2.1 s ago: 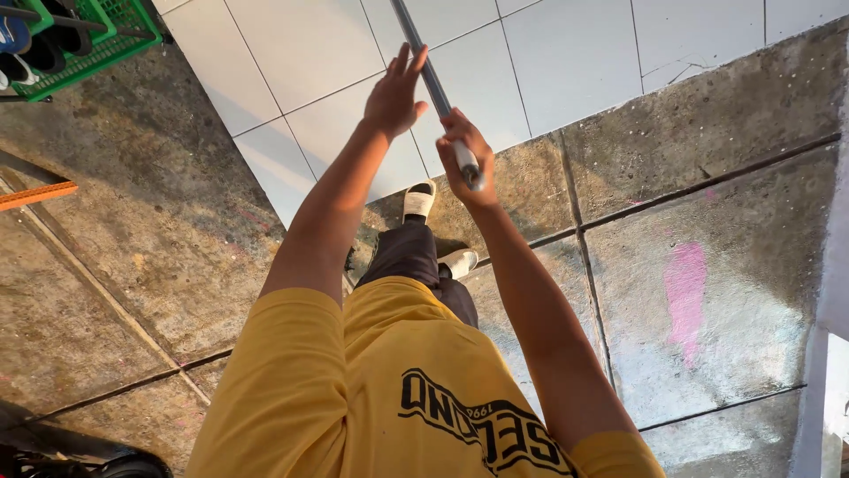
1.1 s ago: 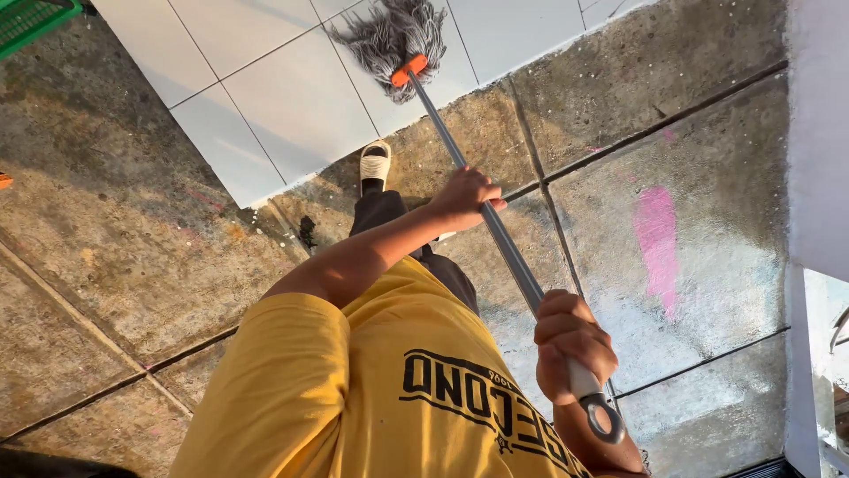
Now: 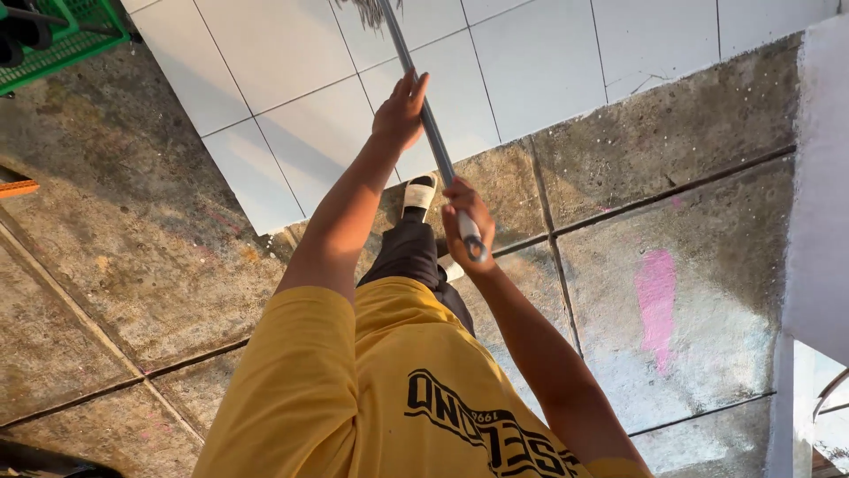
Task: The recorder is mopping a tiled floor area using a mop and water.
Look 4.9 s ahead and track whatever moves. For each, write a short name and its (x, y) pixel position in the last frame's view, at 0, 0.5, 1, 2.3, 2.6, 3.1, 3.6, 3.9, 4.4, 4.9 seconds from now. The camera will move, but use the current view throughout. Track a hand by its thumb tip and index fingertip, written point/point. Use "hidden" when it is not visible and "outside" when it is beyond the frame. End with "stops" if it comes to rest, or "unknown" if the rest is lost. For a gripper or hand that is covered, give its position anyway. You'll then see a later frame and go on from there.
string mop with grey handle and orange head: (415, 86) (427, 41) (524, 193) outside outside (621, 168) (661, 231) (605, 127) outside (660, 66)
left hand: (425, 109)/(424, 72) (421, 80)/(429, 46) (548, 232)/(531, 226) (490, 70)/(499, 4) (513, 57)/(525, 23) (645, 217)/(624, 215) (678, 278)/(653, 277) (594, 170)/(602, 141) (519, 28)/outside (659, 120)/(633, 118)
right hand: (445, 202)/(448, 206) (454, 144)/(464, 146) (602, 369)/(609, 377) (539, 88)/(544, 87) (570, 98)/(573, 102) (738, 319)/(744, 327) (800, 402)/(803, 406) (686, 250)/(690, 258) (567, 50)/(582, 45) (732, 196)/(752, 205)

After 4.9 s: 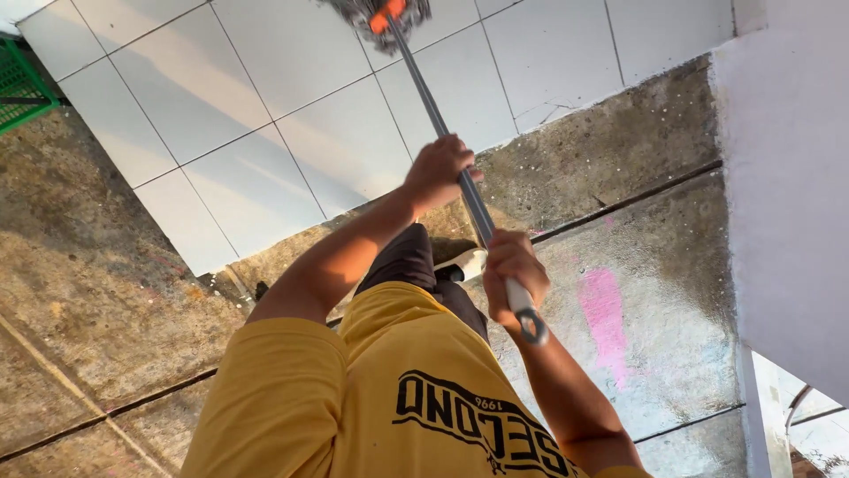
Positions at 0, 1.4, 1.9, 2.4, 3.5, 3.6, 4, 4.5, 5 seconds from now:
string mop with grey handle and orange head: (446, 138) (452, 47) (458, 18) (602, 217) outside outside outside (671, 152) (716, 183)
left hand: (483, 177)/(464, 174) (454, 115)/(454, 65) (461, 69)/(466, 43) (621, 252)/(600, 257) (501, 52)/outside (495, 34)/outside (545, 33)/(544, 15) (693, 213)/(668, 207) (734, 238)/(700, 232)
right hand: (489, 266)/(500, 276) (487, 139)/(491, 136) (511, 119)/(511, 127) (738, 389)/(741, 398) (552, 51)/(553, 49) (553, 14)/(555, 13) (600, 70)/(600, 77) (822, 295)/(832, 308) outside

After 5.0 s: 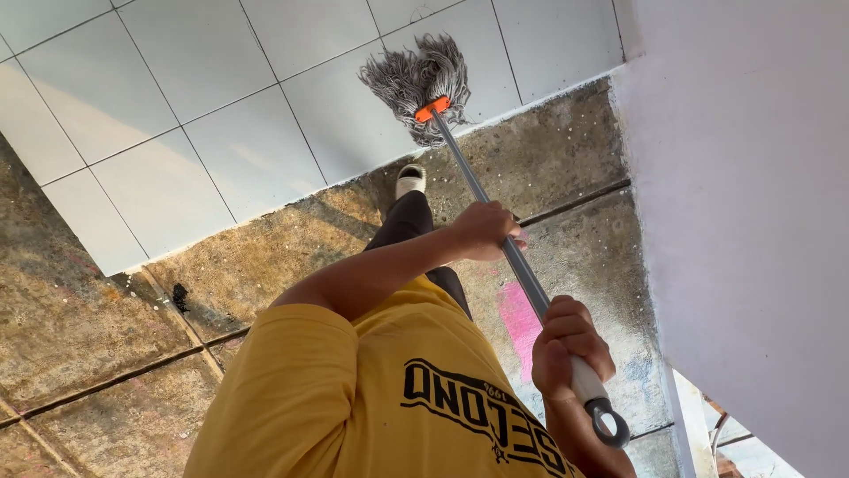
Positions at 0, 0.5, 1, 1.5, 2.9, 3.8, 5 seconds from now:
string mop with grey handle and orange head: (480, 195) outside outside (530, 88) outside (662, 136) outside
left hand: (527, 250)/(506, 244) (429, 44)/outside outside (543, 155)/(546, 141) outside (690, 191)/(654, 194) outside
right hand: (556, 337)/(561, 347) (447, 74)/(451, 69) (444, 6)/(452, 10) (620, 202)/(621, 214) outside (819, 257)/(829, 268) outside

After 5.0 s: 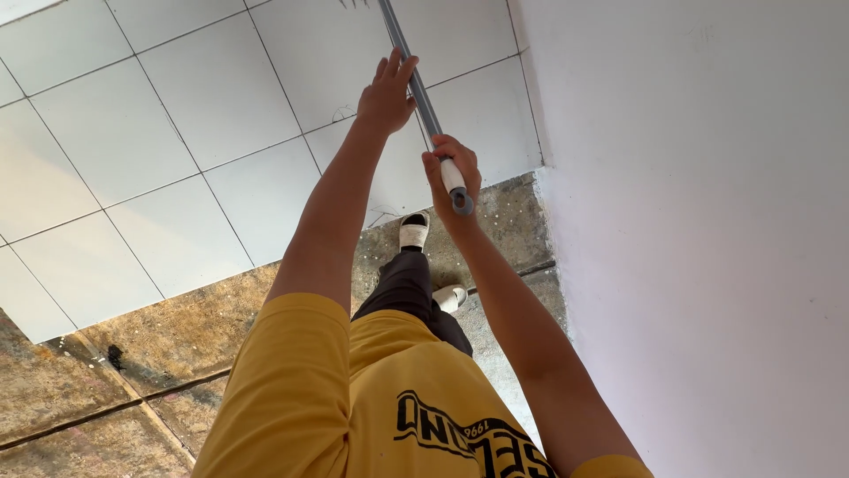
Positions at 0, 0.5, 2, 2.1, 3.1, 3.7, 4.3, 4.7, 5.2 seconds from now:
string mop with grey handle and orange head: (411, 74) (485, 176) (518, 43) (521, 31) (627, 225) (634, 273) (531, 58) outside outside
left hand: (412, 102)/(413, 59) (520, 219)/(494, 208) (492, 102)/(497, 50) (494, 86)/(499, 34) (649, 279)/(615, 253) (668, 311)/(622, 296) (553, 97)/(534, 90) (502, 9)/outside (419, 22)/(409, 16)
right hand: (425, 156)/(433, 151) (533, 305)/(538, 320) (534, 135)/(534, 136) (539, 118)/(539, 119) (727, 376)/(733, 395) (761, 433)/(761, 444) (611, 171)/(608, 173) (558, 76)/(556, 79) (461, 84)/(462, 86)

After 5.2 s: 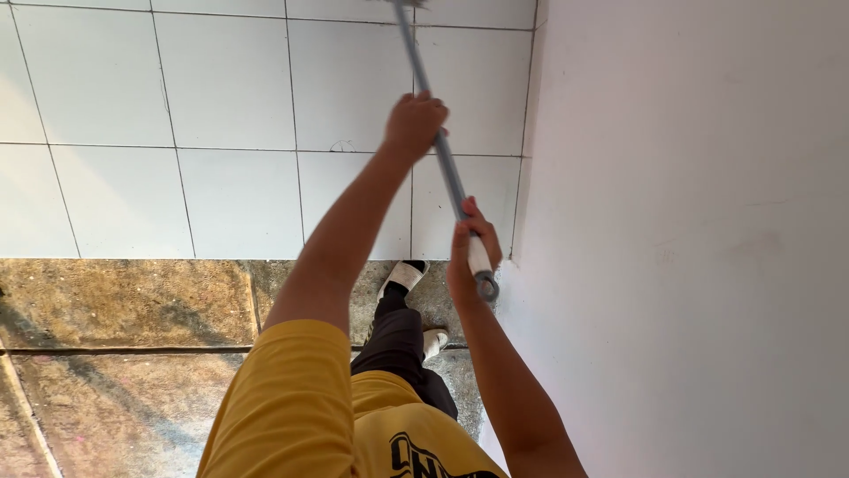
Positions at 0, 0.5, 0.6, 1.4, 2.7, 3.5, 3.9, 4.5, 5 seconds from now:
string mop with grey handle and orange head: (426, 96) (345, 85) (364, 82) (480, 87) (538, 308) (362, 451) outside outside outside
left hand: (444, 132)/(437, 123) (373, 93)/(359, 98) (395, 99)/(380, 102) (500, 122)/(487, 113) (554, 331)/(525, 315) (385, 452)/(382, 450) outside outside outside/(269, 448)
right hand: (462, 225)/(461, 222) (392, 188)/(398, 184) (401, 205)/(411, 199) (511, 221)/(514, 219) (572, 471)/outside outside/(422, 459) (414, 370)/(407, 358) (287, 385)/(284, 386) (231, 453)/(237, 441)

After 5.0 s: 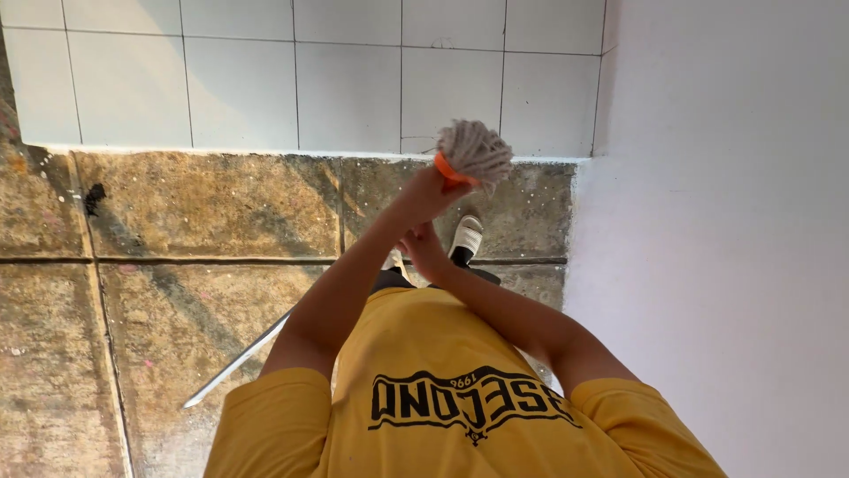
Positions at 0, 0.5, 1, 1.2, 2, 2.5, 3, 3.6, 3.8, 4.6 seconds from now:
string mop with grey handle and orange head: (378, 262) (438, 239) (417, 275) (443, 280) (439, 287) (449, 291) (460, 293) (458, 287) (457, 285) (473, 291)
left hand: (470, 192)/(460, 179) (460, 232)/(454, 230) (379, 227)/(440, 224) (401, 231)/(458, 228) (422, 211)/(460, 212) (441, 217)/(473, 216) (446, 222)/(474, 222) (462, 211)/(482, 211) (454, 206)/(474, 208) (461, 223)/(457, 217)
right hand: (402, 221)/(405, 214) (500, 149)/(452, 161) (443, 180)/(428, 189) (433, 208)/(432, 200) (489, 210)/(480, 211) (457, 166)/(430, 172) (434, 181)/(422, 168) (432, 252)/(435, 252) (440, 198)/(438, 200) (439, 221)/(439, 216)

